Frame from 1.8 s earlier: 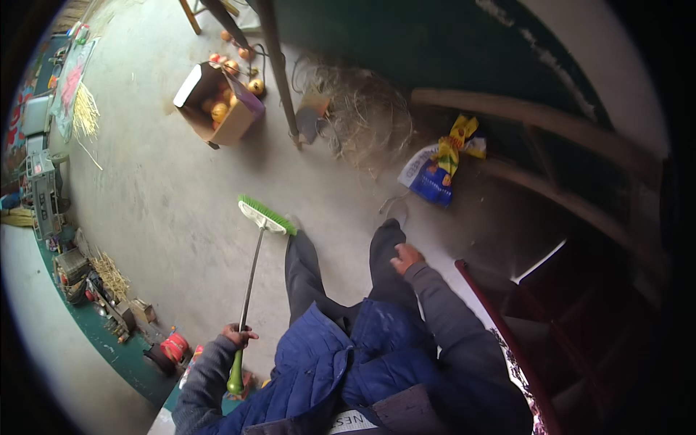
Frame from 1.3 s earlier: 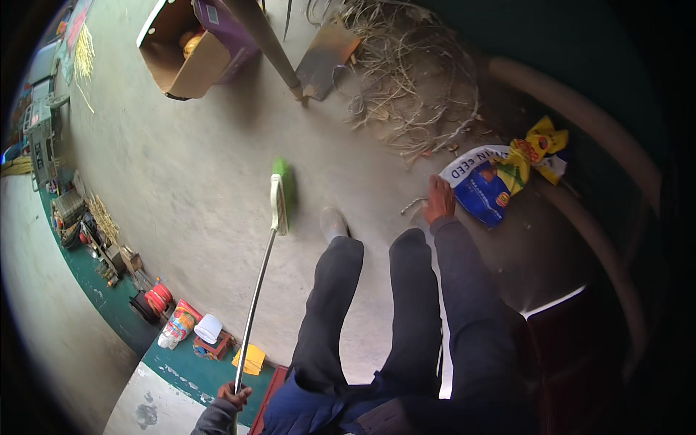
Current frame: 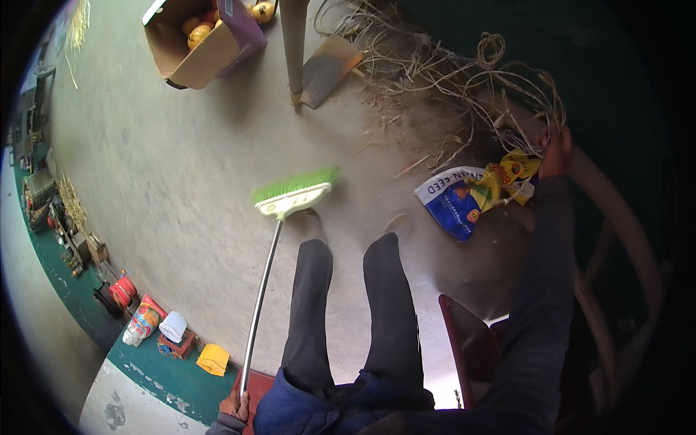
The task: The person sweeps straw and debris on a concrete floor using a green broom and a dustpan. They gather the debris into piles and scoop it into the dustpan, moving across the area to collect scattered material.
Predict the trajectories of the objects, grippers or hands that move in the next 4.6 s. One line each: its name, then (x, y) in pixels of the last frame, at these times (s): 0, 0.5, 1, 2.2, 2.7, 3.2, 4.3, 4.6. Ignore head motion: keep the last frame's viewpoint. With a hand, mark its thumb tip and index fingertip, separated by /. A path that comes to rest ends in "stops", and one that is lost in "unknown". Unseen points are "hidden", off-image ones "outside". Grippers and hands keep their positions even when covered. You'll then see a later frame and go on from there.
green broom with metal handle: (268, 269) (367, 203) (324, 253) (393, 209) (309, 250) (281, 255) (321, 254) (260, 286)
tangled bundle of rope: (462, 76) (501, 72) (513, 70) (513, 77) (499, 77) (493, 79) (410, 72) (410, 72)
left hand: (249, 398)/(242, 394) (303, 314)/(290, 316) (267, 362)/(252, 366) (332, 308)/(313, 312) (240, 356)/(225, 359) (227, 347)/(215, 350) (254, 372)/(240, 372) (218, 372)/(208, 372)
right hand: (553, 126)/(552, 123) (607, 109)/(602, 106) (624, 109)/(621, 106) (638, 116)/(633, 114) (638, 124)/(633, 120) unknown

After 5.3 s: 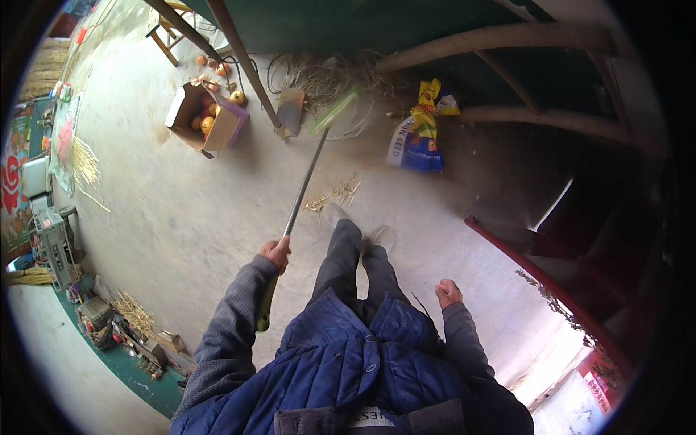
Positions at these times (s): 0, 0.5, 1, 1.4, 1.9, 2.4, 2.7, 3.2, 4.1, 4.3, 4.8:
green broom with metal handle: (306, 185) (323, 236) (317, 237) (287, 224) (275, 253) (300, 208) (299, 227) (308, 227) (307, 257) (302, 265) (310, 270)
left hand: (286, 237)/(287, 254) (300, 291)/(296, 306) (286, 283)/(276, 289) (270, 270)/(262, 280) (261, 301)/(261, 314) (306, 241)/(304, 249) (291, 256)/(291, 269) (308, 262)/(304, 271) (283, 310)/(274, 319) (273, 317)/(262, 322) (279, 307)/(271, 306)
right hand: (437, 288)/(442, 283) (444, 310)/(447, 306) (442, 325)/(444, 323) (432, 318)/(436, 313) (419, 318)/(423, 313) (438, 319)/(441, 314) (447, 318)/(449, 315) (453, 314)/(454, 311) (446, 315)/(448, 312) (431, 319)/(435, 314) (418, 352)/(420, 353)

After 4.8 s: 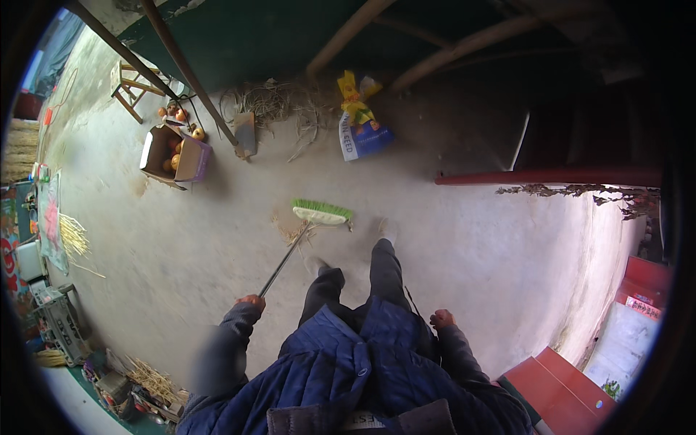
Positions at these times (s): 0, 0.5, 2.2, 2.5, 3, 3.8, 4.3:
green broom with metal handle: (287, 256) (379, 202) (403, 169) (401, 152) (399, 180) (329, 231) (342, 248)
left hand: (264, 299)/(258, 302) (362, 244)/(356, 260) (387, 210)/(379, 218) (385, 191)/(381, 191) (383, 233)/(373, 239) (315, 280)/(308, 287) (344, 270)/(354, 276)
right hand: (431, 317)/(433, 319) (464, 272)/(464, 269) (475, 273)/(475, 271) (481, 278)/(481, 277) (474, 267)/(474, 265) (480, 254)/(479, 252) (469, 247)/(469, 242)

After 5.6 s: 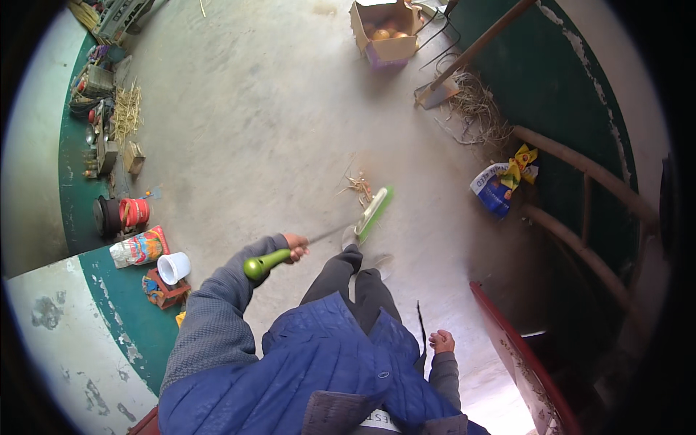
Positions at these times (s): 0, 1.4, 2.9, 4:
green broom with metal handle: (329, 233) (257, 135) (247, 25) outside
left hand: (307, 245)/(307, 251) (243, 154)/(243, 158) (230, 36)/(227, 41) outside
right hand: (434, 335)/(438, 331) (357, 308)/(364, 305) (291, 200)/(302, 205) (287, 40)/(296, 50)

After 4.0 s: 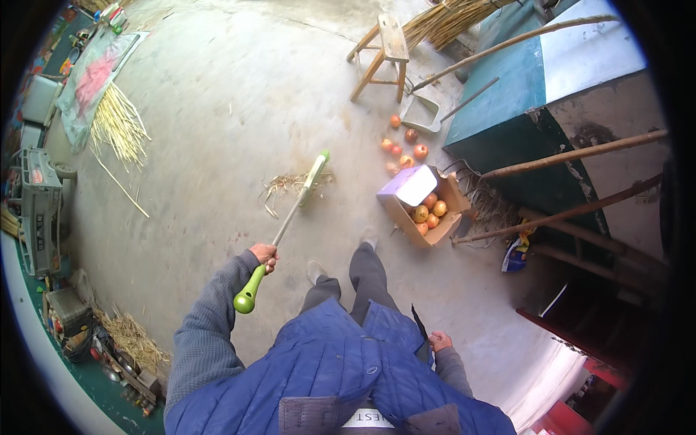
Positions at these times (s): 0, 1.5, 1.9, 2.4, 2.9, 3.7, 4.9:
green broom with metal handle: (288, 221) (315, 148) (319, 157) (310, 160) (250, 204) (248, 223) (231, 244)
gray long-handled dustpan: (422, 113) (422, 117) (423, 125) (436, 117) (372, 150) (332, 226) (344, 222)
left hand: (275, 252)/(276, 258) (308, 180)/(310, 183) (316, 188)/(318, 192) (307, 194)/(309, 199) (245, 247)/(246, 255) (253, 251)/(250, 257) (231, 287)/(228, 293)
right hand: (430, 337)/(432, 333) (493, 92)/(499, 91) (490, 131)/(493, 131) (509, 145)/(515, 150) (446, 247)/(449, 252) (365, 281)/(365, 285) (373, 270)/(373, 274)

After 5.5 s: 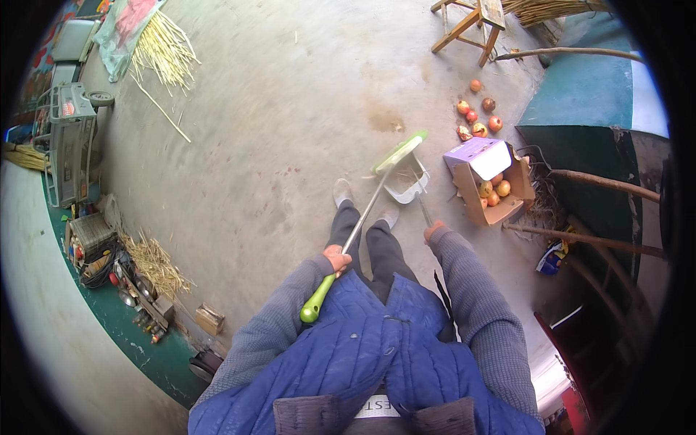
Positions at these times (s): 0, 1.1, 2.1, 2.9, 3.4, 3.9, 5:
green broom with metal handle: (364, 215) (349, 204) (343, 234) (334, 245) (352, 253) (328, 242) (345, 240)
gray long-handled dustpan: (406, 179) (401, 197) (411, 217) (410, 226) (410, 230) (411, 227) (416, 233)
left hand: (350, 260)/(344, 264) (321, 232)/(311, 235) (298, 265)/(295, 260) (288, 292)/(283, 286) (304, 289)/(303, 285) (294, 285)/(288, 278) (292, 283)/(290, 281)
right hand: (430, 233)/(434, 233) (411, 259)/(412, 260) (416, 275)/(415, 277) (424, 289)/(423, 290) (419, 287)/(422, 284) (421, 290)/(419, 292) (419, 293)/(417, 295)

